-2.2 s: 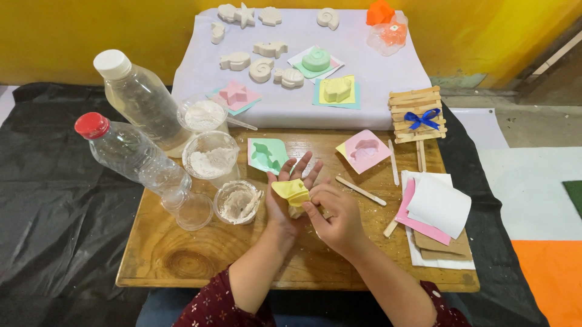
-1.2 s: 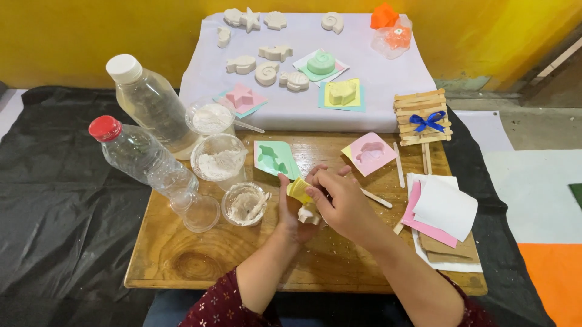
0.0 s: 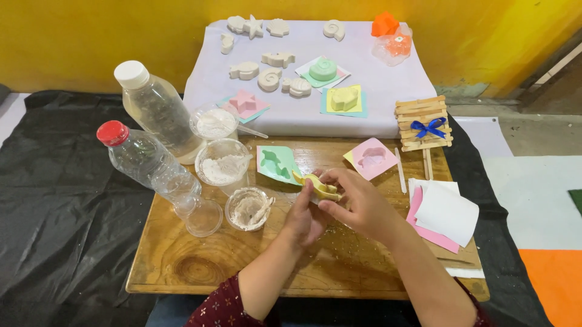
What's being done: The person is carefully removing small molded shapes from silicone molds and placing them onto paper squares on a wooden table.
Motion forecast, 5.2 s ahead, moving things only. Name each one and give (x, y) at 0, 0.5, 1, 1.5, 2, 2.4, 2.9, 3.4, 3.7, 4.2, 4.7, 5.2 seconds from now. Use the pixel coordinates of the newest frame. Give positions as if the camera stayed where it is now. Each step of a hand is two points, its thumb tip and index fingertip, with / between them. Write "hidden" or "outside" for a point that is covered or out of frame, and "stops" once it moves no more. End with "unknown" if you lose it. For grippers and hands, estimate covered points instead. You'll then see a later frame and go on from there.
yellow silicone seahorse mold: (317, 186) (319, 187) (322, 189) (326, 184) (326, 181) (324, 181) (324, 184) (331, 180) (339, 176) (319, 185) stops
white plaster seahorse: (316, 197) (312, 196) (312, 193) (320, 192) (325, 192) (324, 193) (323, 196) (328, 191) (331, 179) (324, 184) (315, 190) (323, 196)
left hand: (310, 179)/(325, 173) (301, 177)/(329, 172) (296, 178)/(329, 177) (299, 172)/(331, 172) (295, 177)/(322, 179) (296, 177)/(321, 177) (301, 179)/(324, 181) (302, 173)/(329, 177) (295, 173)/(327, 172) (303, 174)/(320, 166) (317, 184)/(322, 164) (321, 192)/(320, 163)
right hand: (320, 203)/(322, 182) (335, 196)/(337, 197) (337, 200)/(342, 192) (345, 194)/(352, 195) (348, 188)/(350, 194) (349, 190)/(349, 199) (348, 194)/(350, 202) (353, 185)/(357, 198) (345, 194)/(348, 200) (333, 203)/(335, 206) (333, 195)/(340, 204) (336, 194)/(342, 199)

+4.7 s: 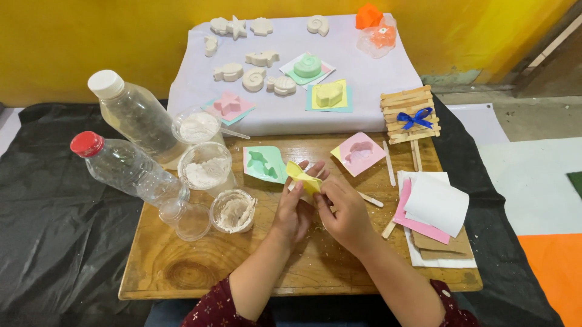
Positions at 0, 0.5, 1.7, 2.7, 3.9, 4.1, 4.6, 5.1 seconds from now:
yellow silicone seahorse mold: (304, 178) (305, 181) (326, 181) (326, 179) (317, 179) stops
white plaster seahorse: (297, 189) (306, 194) (316, 188) (314, 185) (304, 178) stops
left hand: (299, 183)/(306, 162) (305, 191)/(304, 161) (330, 203)/(318, 173) (330, 204)/(316, 176) (318, 189)/(310, 172) stops
right hand: (314, 193)/(322, 202) (317, 191)/(323, 197) (334, 193)/(336, 174) (333, 189)/(331, 177) (330, 193)/(330, 188) (338, 187)/(338, 190) (336, 184)/(336, 187) (335, 187)/(333, 185)

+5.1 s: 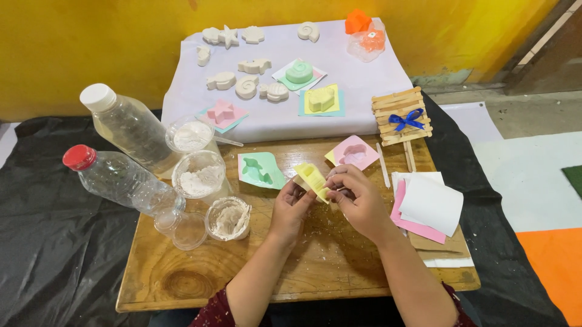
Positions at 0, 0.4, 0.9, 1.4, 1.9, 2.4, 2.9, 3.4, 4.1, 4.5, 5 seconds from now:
yellow silicone seahorse mold: (312, 180) (323, 175) (344, 159) (344, 156) (394, 139) (349, 156) stops
white plaster seahorse: (300, 182) (304, 184) (307, 185) (303, 183) (296, 179) (293, 177) (294, 177) (299, 181) (309, 184) (309, 184) (313, 187)
wooden craft stick: hidden hidden (348, 195) (348, 195) (348, 195) (348, 195) (343, 194) (347, 186) (343, 188) (344, 185) (330, 177)
left hand: (315, 193)/(305, 174) (308, 193)/(299, 175) (308, 196)/(302, 173) (302, 192)/(301, 169) (295, 189)/(292, 168) (292, 184)/(288, 166) (294, 182)/(289, 166) (299, 185)/(293, 168) (310, 192)/(304, 172) (309, 191)/(303, 172) (314, 196)/(307, 176)
right hand: (328, 190)/(327, 188) (341, 180)/(338, 183) (358, 167)/(358, 167) (357, 167)/(357, 166) (406, 159)/(407, 151) (348, 172)/(352, 164) (352, 197)/(350, 193) (355, 190)/(348, 188) (337, 180)/(348, 203) (338, 182)/(342, 201) (341, 182)/(337, 178)

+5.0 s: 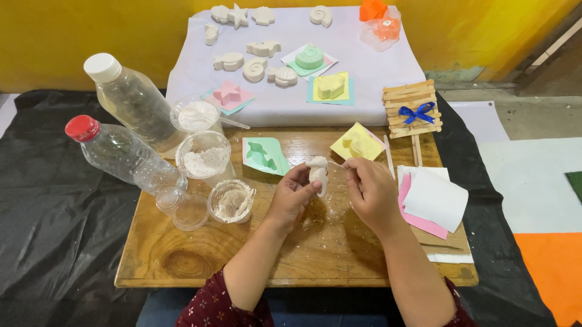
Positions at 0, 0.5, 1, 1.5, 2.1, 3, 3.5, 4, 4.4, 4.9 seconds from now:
wooden craft stick: (339, 165) (332, 169) (333, 170) (344, 170) (346, 169) (350, 171) (343, 177) (341, 177) (343, 177) (348, 174)
left hand: (319, 184)/(312, 165) (323, 186)/(317, 166) (324, 187)/(317, 167) (314, 182)/(315, 163) (318, 184)/(318, 164) (324, 189)/(325, 168) (313, 179)/(310, 164) (319, 181)/(309, 162) stops
right hand: (348, 172)/(344, 168) (349, 168)/(342, 169) (350, 169)/(342, 172) (334, 179)/(328, 168) (333, 177)/(332, 164) (331, 177)/(333, 168) (319, 189)/(319, 175) (315, 189)/(318, 176) (323, 191)/(324, 179) (330, 178)/(328, 175)

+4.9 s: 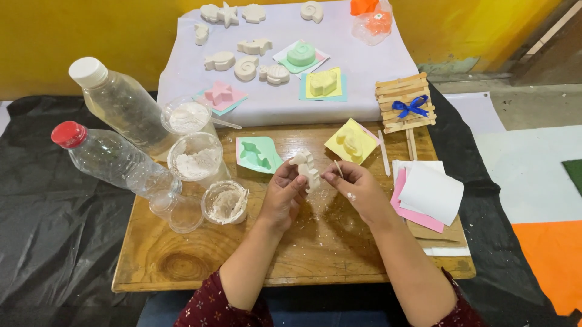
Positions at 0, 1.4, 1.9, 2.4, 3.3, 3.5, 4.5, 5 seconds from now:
wooden craft stick: (340, 170) (336, 173) (333, 177) (337, 171) (337, 166) (332, 170) (339, 163) (338, 195)
left hand: (305, 176)/(301, 157) (306, 175)/(294, 159) (310, 175)/(297, 160) (314, 179)/(295, 158) (291, 174)/(305, 162) (294, 175)/(309, 162) (298, 176)/(316, 169) (298, 175)/(308, 166)
right hand: (323, 174)/(321, 171) (318, 173)/(318, 175) (313, 192)/(315, 183) (313, 188)/(319, 176) (343, 165)/(337, 168) (336, 170)/(332, 174) (347, 163)/(342, 169) (340, 165)/(335, 167)

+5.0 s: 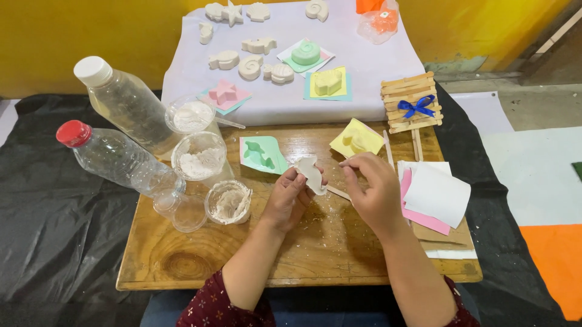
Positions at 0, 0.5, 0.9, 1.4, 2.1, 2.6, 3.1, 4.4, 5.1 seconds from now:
white plaster seahorse: (310, 175) (313, 172) (325, 165) (314, 169) (328, 181) (320, 169) (326, 169) (319, 177) (321, 175)
left hand: (302, 176)/(312, 167) (315, 178)/(312, 166) (305, 174)/(312, 162) (312, 176)/(311, 165) (315, 177)/(324, 175) (324, 183)/(318, 171) (310, 175)/(319, 168) (323, 184)/(317, 171) (317, 178)/(315, 171)
right hand: (345, 167)/(340, 168) (310, 190)/(319, 165) (321, 179)/(333, 155) (315, 191)/(326, 154) (325, 177)/(329, 160) (322, 178)/(324, 156) (326, 179)/(326, 166) (330, 168)/(332, 167) (322, 195)/(323, 168)

